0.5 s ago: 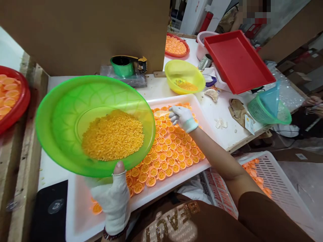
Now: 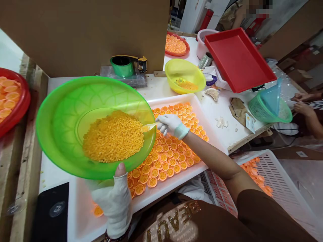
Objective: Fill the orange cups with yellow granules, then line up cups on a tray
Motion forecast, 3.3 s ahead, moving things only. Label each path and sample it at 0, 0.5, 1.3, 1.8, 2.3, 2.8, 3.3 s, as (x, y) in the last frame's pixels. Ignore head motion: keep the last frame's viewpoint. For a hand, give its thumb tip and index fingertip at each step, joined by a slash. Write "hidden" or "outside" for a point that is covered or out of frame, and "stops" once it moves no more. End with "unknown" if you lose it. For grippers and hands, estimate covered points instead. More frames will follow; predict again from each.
small white plastic spoon: (149, 126) (173, 108) (146, 130) (179, 106) (172, 107) (153, 125) (183, 111)
right hand: (157, 117)/(158, 121) (173, 102)/(173, 106) (151, 122)/(151, 127) (183, 101)/(181, 104) (176, 104)/(173, 108) (160, 118)/(160, 121) (187, 106)/(185, 109)

